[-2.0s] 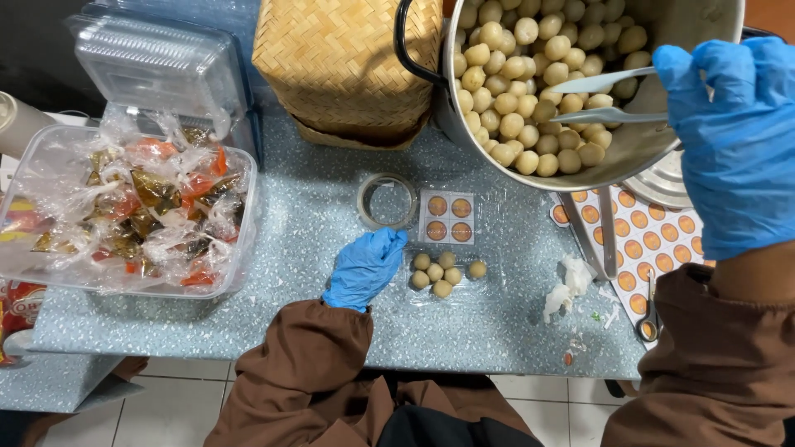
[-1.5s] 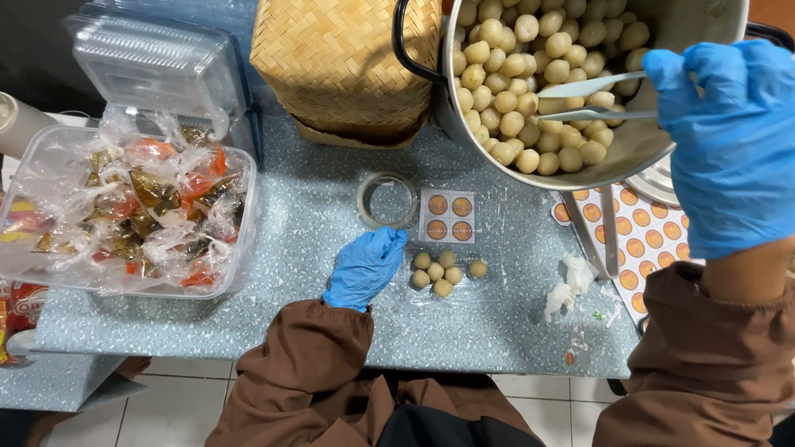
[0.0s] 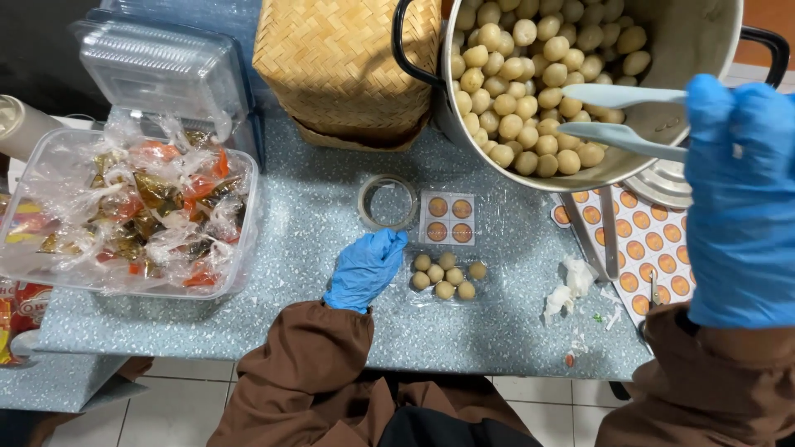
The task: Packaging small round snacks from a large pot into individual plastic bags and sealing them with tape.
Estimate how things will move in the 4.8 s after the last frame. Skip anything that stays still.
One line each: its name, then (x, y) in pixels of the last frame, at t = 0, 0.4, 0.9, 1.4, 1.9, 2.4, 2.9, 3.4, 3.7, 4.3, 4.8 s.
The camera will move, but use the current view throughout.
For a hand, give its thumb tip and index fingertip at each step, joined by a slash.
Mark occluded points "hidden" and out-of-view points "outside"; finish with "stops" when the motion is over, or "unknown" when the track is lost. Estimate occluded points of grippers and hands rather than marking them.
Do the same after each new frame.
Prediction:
light blue plastic tongs: (665, 122) (613, 107) (683, 141) (554, 265) (558, 257) (532, 287) (506, 287) (525, 289) (514, 285) (530, 280) (530, 277)
round pale snack ball: (466, 289) (466, 289) (466, 289) (466, 289) (466, 289) (463, 290) (454, 294) (446, 299) (437, 299) stops
round pale snack ball: hidden (524, 103) (573, 120) (470, 266) (448, 263) stops
round pale snack ball: (477, 271) (477, 271) (477, 271) (477, 271) (477, 271) (477, 271) (477, 271) (477, 271) (477, 271) (456, 284) (449, 282)
round pale snack ball: (443, 289) (443, 289) (443, 289) (443, 289) (443, 289) (443, 289) (428, 294) (416, 292) stops
left hand: (400, 251)/(397, 237) (399, 245)/(397, 239) (400, 245)/(398, 240) (399, 246)/(396, 241) (399, 245)/(394, 243) (398, 245)/(392, 244) (392, 241)/(394, 242) (394, 240)/(387, 250) stops
right hand: (686, 102)/(721, 120) (663, 102)/(631, 63) (705, 142)/(709, 119) (607, 276)/(553, 241) (610, 275)/(560, 234) (572, 287)/(525, 266) (550, 290)/(506, 267) (567, 299)/(522, 269) (548, 289)/(504, 275) (582, 297)/(530, 259) (577, 294)/(529, 259)

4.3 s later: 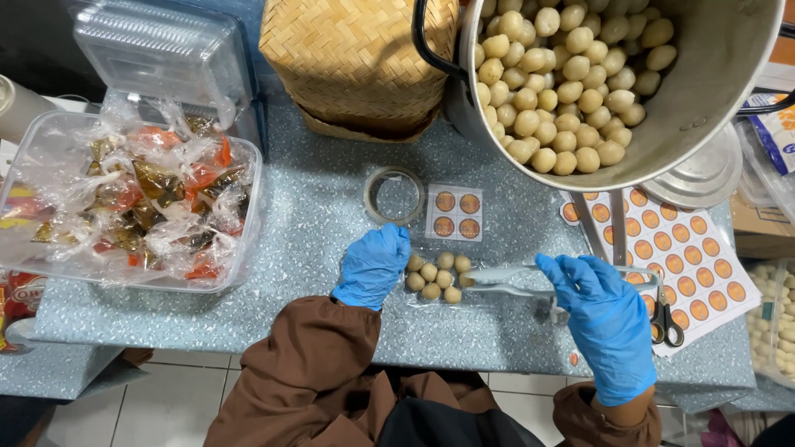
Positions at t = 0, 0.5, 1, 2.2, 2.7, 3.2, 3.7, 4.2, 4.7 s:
light blue plastic tongs: (544, 279) (544, 276) (605, 245) (617, 224) stops
left hand: (398, 232)/(392, 244) (399, 231)/(391, 245) (395, 230)/(387, 237) (392, 214)/(384, 181) (393, 213)/(384, 181) (393, 213)/(385, 180) (394, 220)/(380, 174) (378, 228)/(360, 185) (212, 252)/(213, 238)
right hand: (593, 297)/(543, 258) (588, 293)/(542, 257) (605, 284)/(629, 244) (564, 218)/(600, 193) (567, 218)/(597, 194) (568, 219)/(596, 195) (569, 219)/(598, 196) (584, 222)/(622, 198) (555, 227)/(589, 202)

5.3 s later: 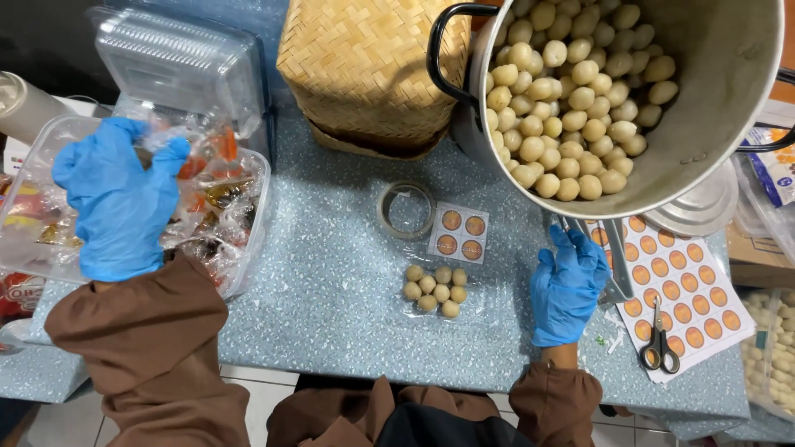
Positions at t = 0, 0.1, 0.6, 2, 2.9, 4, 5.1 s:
small plastic sauce packet: (147, 151) (121, 143) (96, 139) (65, 191) (86, 249) (455, 259) (475, 254)
left hand: (181, 142)/(146, 137) (148, 130)/(121, 124) (115, 136)/(97, 146) (46, 186)/(61, 196) (64, 256)/(85, 261) (459, 241)/(457, 238) (465, 254)/(465, 255)
right hand: (547, 254)/(557, 229) (550, 251)/(551, 229) (545, 252)/(541, 229) (539, 250)/(530, 233) (541, 253)/(535, 235) (438, 270)/(443, 245) (462, 283)/(474, 225)

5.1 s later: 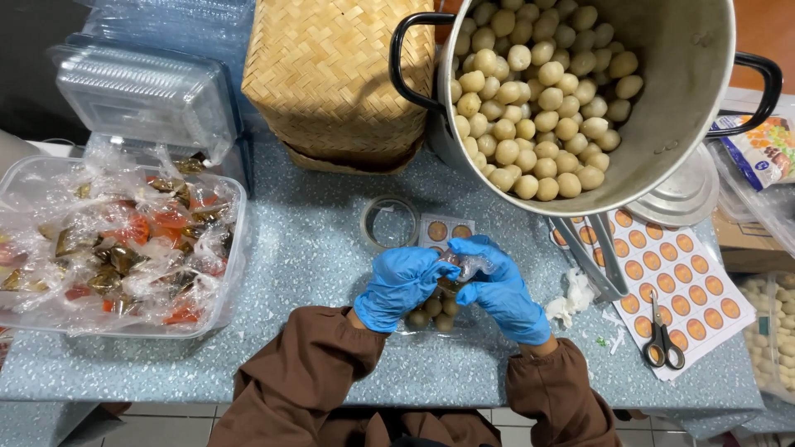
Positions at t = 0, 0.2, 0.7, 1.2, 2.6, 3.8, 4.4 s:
small plastic sauce packet: (457, 268) (460, 265) (462, 256) (456, 256) (437, 258) (429, 266) (467, 318)
left hand: (448, 269)/(448, 270) (457, 275)/(457, 289) (480, 287)/(466, 235) (470, 269)/(471, 248) (460, 242)/(457, 238) (444, 253)/(444, 243) (389, 226)/(384, 219)
right hand: (447, 299)/(453, 239) (457, 279)/(458, 251) (479, 248)/(478, 247) (471, 247)/(469, 252) (457, 269)/(467, 269) (437, 283)/(438, 258) (479, 310)/(490, 306)

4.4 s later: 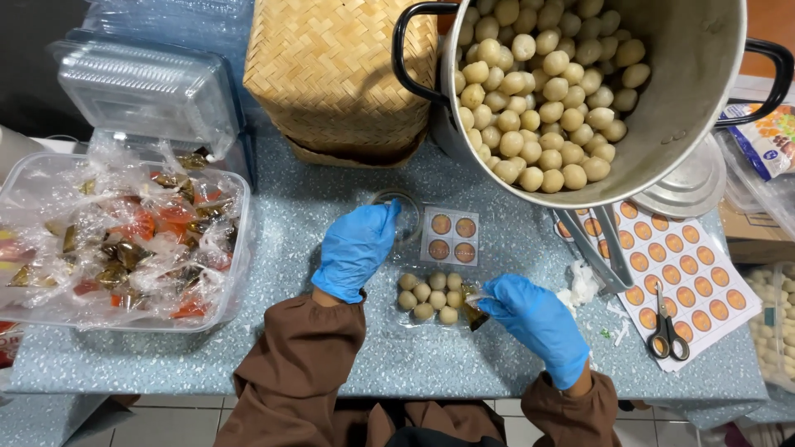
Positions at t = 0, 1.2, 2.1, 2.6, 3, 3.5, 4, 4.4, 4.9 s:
light blue plastic tongs: (596, 243) (596, 243) (596, 243) (590, 239) (592, 240) (535, 244) stops
roll of clear tape: (396, 215) (396, 215) (396, 215) (396, 215) (396, 215) (396, 215) (396, 215) (414, 274) (504, 282)
small clear clamshell container: (443, 300) (446, 297) (450, 299) (449, 282) (454, 290) (462, 310) stops
small plastic sauce packet: (475, 309) (472, 302) (468, 298) (463, 276) (467, 285) (476, 306) (491, 309) stops
left hand: (395, 219)/(390, 212) (420, 268)/(424, 275) (462, 341)/(469, 277) (460, 319)/(444, 264) (460, 326)/(451, 268) (475, 349)/(476, 283) (383, 257)/(382, 224) (397, 262)/(410, 277) (446, 272)/(459, 264)
right hand: (487, 302)/(497, 298) (488, 296)/(482, 276) (556, 287)/(564, 249) (590, 259)/(607, 261) (582, 256)/(605, 246) (493, 279)/(515, 268) (562, 299)/(573, 277) (624, 311)/(655, 287) (520, 299)/(545, 254)

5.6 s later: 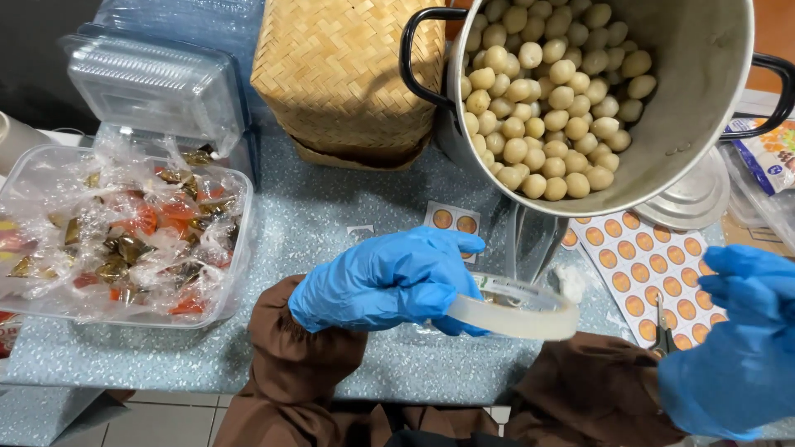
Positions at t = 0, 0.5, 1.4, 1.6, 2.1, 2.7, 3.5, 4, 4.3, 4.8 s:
roll of clear tape: (507, 308) (501, 311) (502, 289) (511, 288) (517, 294) (518, 322) (512, 311) (508, 327) (510, 319) (502, 315)
left hand: (446, 300)/(463, 315) (447, 274)/(468, 293) (485, 207)/(506, 193) (509, 264)/(514, 291) (464, 283)/(500, 269) (485, 321)/(497, 322) (456, 305)/(498, 299) (501, 340)/(503, 337) (491, 341)/(501, 331) (487, 350)/(496, 333)

